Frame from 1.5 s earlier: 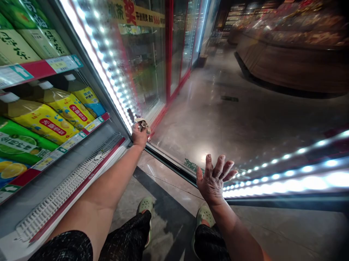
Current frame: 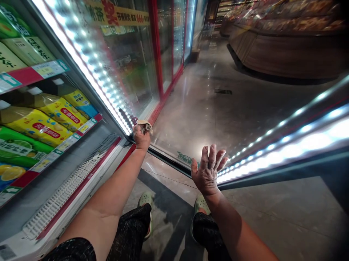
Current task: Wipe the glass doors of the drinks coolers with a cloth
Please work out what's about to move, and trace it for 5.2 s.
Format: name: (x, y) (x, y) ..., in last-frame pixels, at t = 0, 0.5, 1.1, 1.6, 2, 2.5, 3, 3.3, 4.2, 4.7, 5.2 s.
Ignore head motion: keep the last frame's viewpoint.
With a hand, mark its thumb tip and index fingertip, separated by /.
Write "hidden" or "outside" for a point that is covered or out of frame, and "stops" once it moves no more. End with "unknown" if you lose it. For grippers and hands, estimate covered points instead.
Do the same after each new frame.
beige and brown cloth: (145, 127) (149, 130) (160, 135) (172, 143) (170, 141) (174, 144) (184, 150) (181, 148) (182, 146) (185, 151) (205, 153)
left hand: (148, 130)/(146, 127) (152, 133)/(151, 130) (162, 137)/(158, 129) (175, 144)/(172, 139) (172, 143)/(170, 137) (177, 146)/(174, 140) (186, 150)/(183, 146) (184, 149)/(181, 143) (186, 146)/(182, 141) (190, 152)/(186, 147) (204, 154)/(201, 148)
right hand: (195, 160)/(205, 149) (194, 162)/(205, 150) (195, 162)/(206, 149) (202, 162)/(218, 153) (211, 163)/(229, 154) (212, 163)/(229, 154) (214, 164)/(232, 154) (213, 164)/(232, 155) (215, 165)/(236, 156) (220, 166)/(243, 157) (222, 167)/(250, 161)

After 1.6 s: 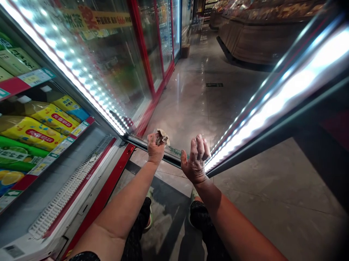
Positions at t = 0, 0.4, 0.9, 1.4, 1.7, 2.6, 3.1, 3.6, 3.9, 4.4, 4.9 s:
beige and brown cloth: (161, 138) (158, 135) (163, 139) (171, 143) (168, 141) (169, 139) (173, 144) (188, 143) (186, 142) (199, 140) (209, 148)
left hand: (163, 138)/(160, 134) (161, 137)/(158, 132) (166, 140)/(162, 134) (174, 143)/(171, 139) (172, 141)/(168, 137) (173, 138)/(169, 135) (177, 144)/(173, 140) (188, 144)/(185, 139) (189, 144)/(186, 139) (197, 144)/(197, 137) (207, 149)/(207, 143)
right hand: (185, 151)/(194, 140) (192, 150)/(201, 140) (193, 150)/(202, 139) (194, 151)/(204, 140) (193, 151)/(204, 140) (194, 151)/(206, 140) (199, 152)/(212, 141) (200, 152)/(216, 143) (204, 156)/(210, 146) (224, 147)/(222, 130) (224, 145)/(225, 130)

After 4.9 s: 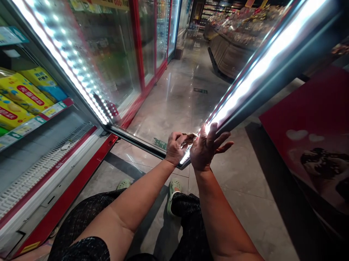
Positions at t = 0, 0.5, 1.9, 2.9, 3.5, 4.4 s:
beige and brown cloth: (188, 140) (180, 138) (177, 127) (154, 122) (163, 123) (134, 110)
left hand: (186, 141)/(187, 135) (180, 139)/(180, 135) (172, 129)/(174, 122) (158, 125)/(156, 118) (159, 125)/(159, 119) (138, 113)/(134, 108)

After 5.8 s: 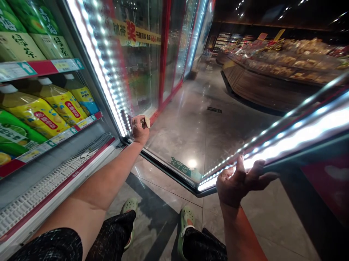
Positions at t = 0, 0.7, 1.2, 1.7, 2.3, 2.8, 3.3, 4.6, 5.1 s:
beige and brown cloth: (145, 123) (130, 116) (127, 113) (124, 113) (118, 113) (118, 110) (116, 106) (122, 109) (125, 109)
left hand: (144, 123)/(142, 117) (133, 116)/(127, 112) (129, 114)/(125, 109) (125, 113)/(122, 109) (119, 113)/(118, 109) (118, 110)/(118, 106) (117, 107)/(116, 102) (123, 108)/(123, 102) (127, 113)/(127, 106)
right hand: (234, 171)/(236, 158) (233, 171)/(236, 159) (234, 171)/(239, 159) (178, 152)/(175, 137) (161, 138)/(151, 127) (163, 139)/(153, 131) (163, 140)/(153, 132) (157, 133)/(147, 123) (157, 131)/(147, 121)

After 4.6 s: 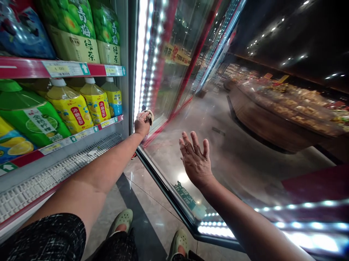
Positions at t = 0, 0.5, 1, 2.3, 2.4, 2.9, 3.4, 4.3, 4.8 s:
beige and brown cloth: (148, 117) (151, 119) (155, 126) (165, 134) (163, 129) (172, 139) (174, 144) (178, 152) (186, 160)
left hand: (149, 118)/(150, 112) (152, 124)/(154, 116) (155, 126)/(157, 119) (165, 136)/(167, 126) (165, 135)/(164, 124) (170, 143)/(174, 133) (175, 149)/(178, 139) (179, 159)/(181, 147) (184, 164)/(187, 152)
right hand: (185, 154)/(178, 142) (185, 152)/(178, 140) (186, 152)/(178, 142) (191, 152)/(182, 140) (190, 153)/(181, 141) (190, 158)/(183, 145) (200, 161)/(190, 147) (216, 172)/(203, 152) (224, 182)/(211, 160)

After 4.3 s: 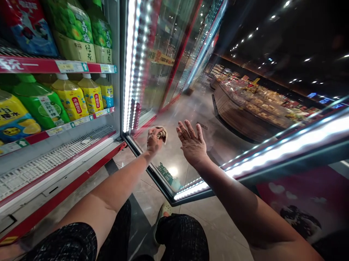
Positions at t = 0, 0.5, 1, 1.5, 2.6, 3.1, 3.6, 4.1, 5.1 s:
beige and brown cloth: (161, 134) (166, 139) (172, 144) (174, 146) (191, 162) (201, 175) (190, 160) (193, 156) (201, 155)
left hand: (161, 139)/(163, 130) (166, 142)/(167, 133) (170, 146)/(174, 138) (174, 149)/(178, 142) (189, 164)/(194, 157) (203, 176)/(204, 175) (188, 163)/(195, 157) (192, 161)/(201, 155) (200, 160)/(209, 155)
right hand: (184, 142)/(175, 129) (188, 148)/(181, 134) (189, 148)/(181, 135) (192, 151)/(183, 136) (199, 154)/(192, 141) (203, 154)/(195, 140) (216, 165)/(211, 146) (222, 172)/(217, 154) (227, 169)/(240, 159)

